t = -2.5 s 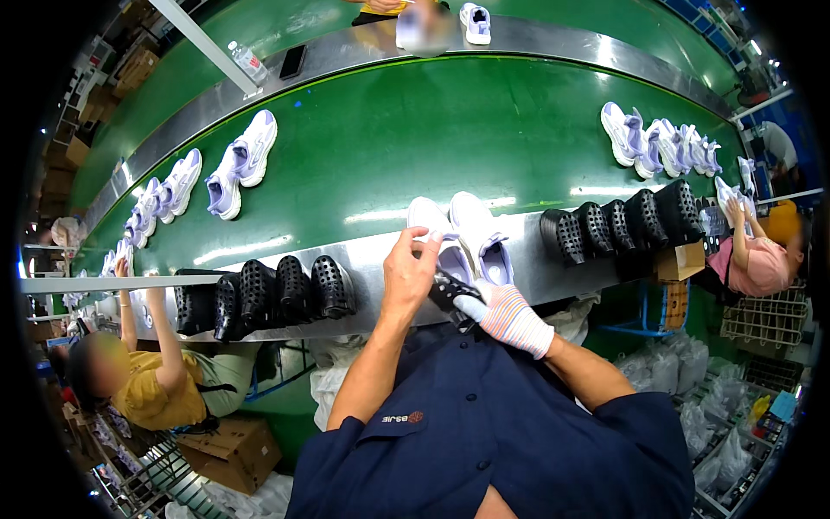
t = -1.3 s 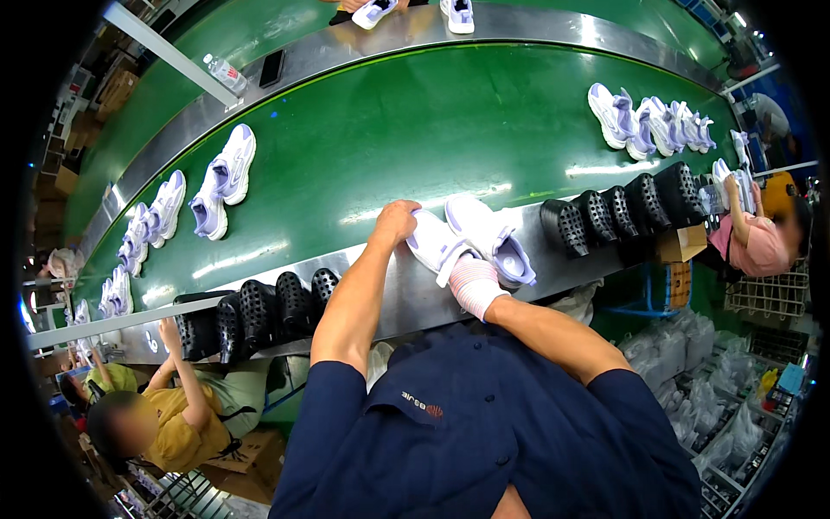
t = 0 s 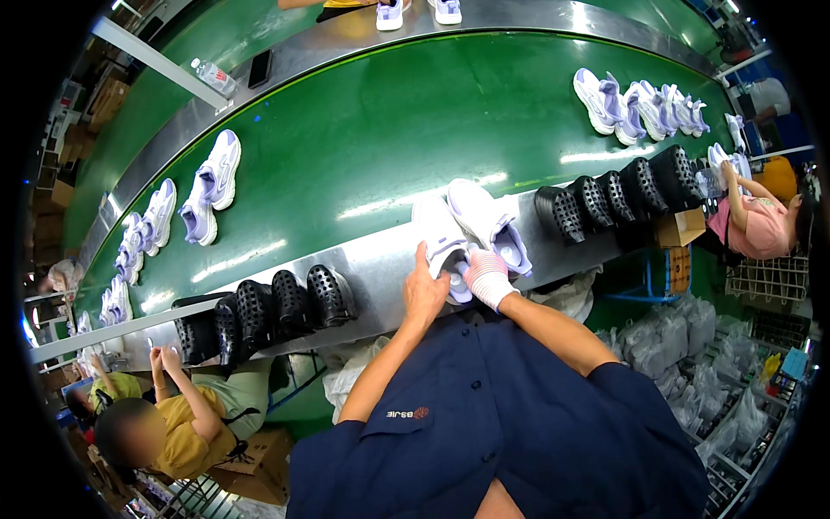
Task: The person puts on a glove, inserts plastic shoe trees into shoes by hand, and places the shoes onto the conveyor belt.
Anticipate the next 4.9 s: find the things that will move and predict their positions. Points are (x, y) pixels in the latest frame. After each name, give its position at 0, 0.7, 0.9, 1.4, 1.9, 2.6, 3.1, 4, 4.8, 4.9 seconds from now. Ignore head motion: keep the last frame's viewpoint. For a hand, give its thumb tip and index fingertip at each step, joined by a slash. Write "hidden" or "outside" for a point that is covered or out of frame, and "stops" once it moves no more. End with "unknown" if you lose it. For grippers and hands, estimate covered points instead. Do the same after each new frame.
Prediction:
white and lavender sneaker: (441, 247) (439, 244) (442, 254) (432, 228) (446, 105) (384, 30) stops
white and lavender sneaker: (489, 226) (489, 226) (491, 230) (482, 227) (519, 98) outside stops
white and lavender sneaker: (595, 100) (595, 100) (595, 100) (595, 100) (595, 100) (580, 102) (532, 75) (431, 242) stops
white and lavender sneaker: (625, 115) (625, 115) (625, 115) (625, 115) (625, 115) (610, 106) (598, 89) (530, 224) stops
black perforated plastic shoe tree: (453, 261) (446, 260) (442, 256) (431, 243) (458, 108) hidden hidden hidden hidden hidden
black perforated plastic shoe tree: hidden hidden hidden hidden hidden hidden hidden (618, 199) (527, 283) (521, 293)
left hand: (446, 274)/(419, 242) (444, 270)/(419, 256) (433, 298)/(427, 293) (467, 288)/(461, 271) (484, 151)/(482, 124) (403, 334)/(398, 329) (445, 255)/(435, 237) (396, 232)/(387, 214) (524, 298)/(529, 265) (513, 304)/(514, 278)
right hand: (460, 270)/(471, 263) (459, 267)/(469, 261) (507, 257)/(519, 241) (489, 265)/(493, 261) (549, 186)/(550, 180) (594, 135)/(595, 130) (555, 101)/(554, 107) (616, 221)/(636, 217) (553, 300)/(565, 277) (540, 308)/(555, 290)

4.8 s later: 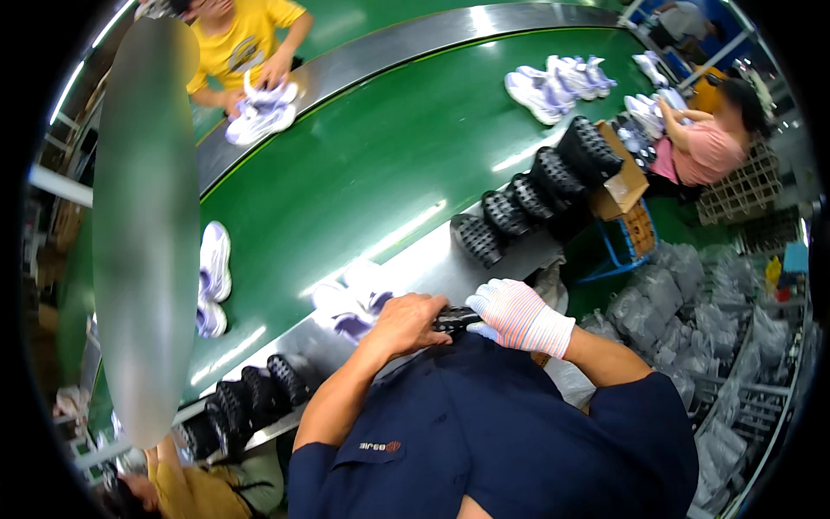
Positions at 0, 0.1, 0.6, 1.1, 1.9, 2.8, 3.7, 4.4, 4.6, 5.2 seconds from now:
white and lavender sneaker: (372, 288) (372, 288) (378, 303) (395, 284) (414, 287) (412, 276) (395, 278) stops
black perforated plastic shoe tree: (456, 318) (456, 329) (415, 320) (422, 286) (430, 285) (425, 283) (414, 283) stops
black perforated plastic shoe tree: hidden hidden (220, 420) (220, 420) (220, 420) (220, 420) (220, 420) (332, 322) (361, 352) (375, 316)
left hand: (448, 339)/(444, 305) (443, 345)/(437, 321) (388, 296)/(372, 274) (410, 278)/(401, 279) (421, 278)/(410, 258) (419, 308)/(394, 287) (246, 420)/(227, 428) (337, 369)/(309, 362) (307, 371)/(291, 320) (339, 309)/(313, 289)
right hand: (474, 333)/(480, 307) (465, 344)/(477, 321) (429, 333)/(452, 327) (427, 297)/(430, 295) (437, 295)/(446, 287) (437, 291)/(443, 290) (437, 286)/(437, 280) (340, 327)/(334, 325) (357, 360)/(348, 365) (378, 337)/(393, 332)

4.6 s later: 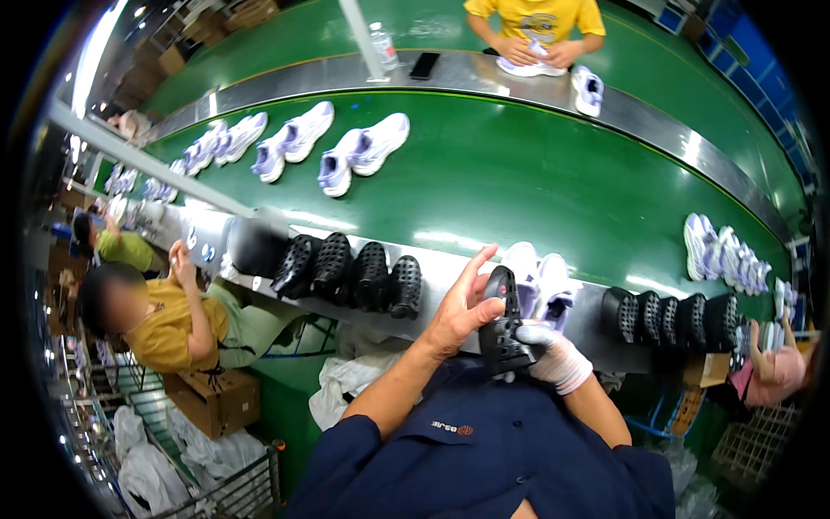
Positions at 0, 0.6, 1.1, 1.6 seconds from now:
white and lavender sneaker: (521, 275) (521, 275) (512, 282) (513, 300)
black perforated plastic shoe tree: (502, 322) (521, 304) (529, 322) (518, 310)
left hand: (498, 302)/(488, 249) (534, 278)/(516, 244) (521, 289)/(516, 284) (513, 284)/(514, 277)
right hand: (522, 326)/(495, 323) (541, 323)/(539, 329) (543, 332)/(552, 338) (525, 325)/(527, 319)

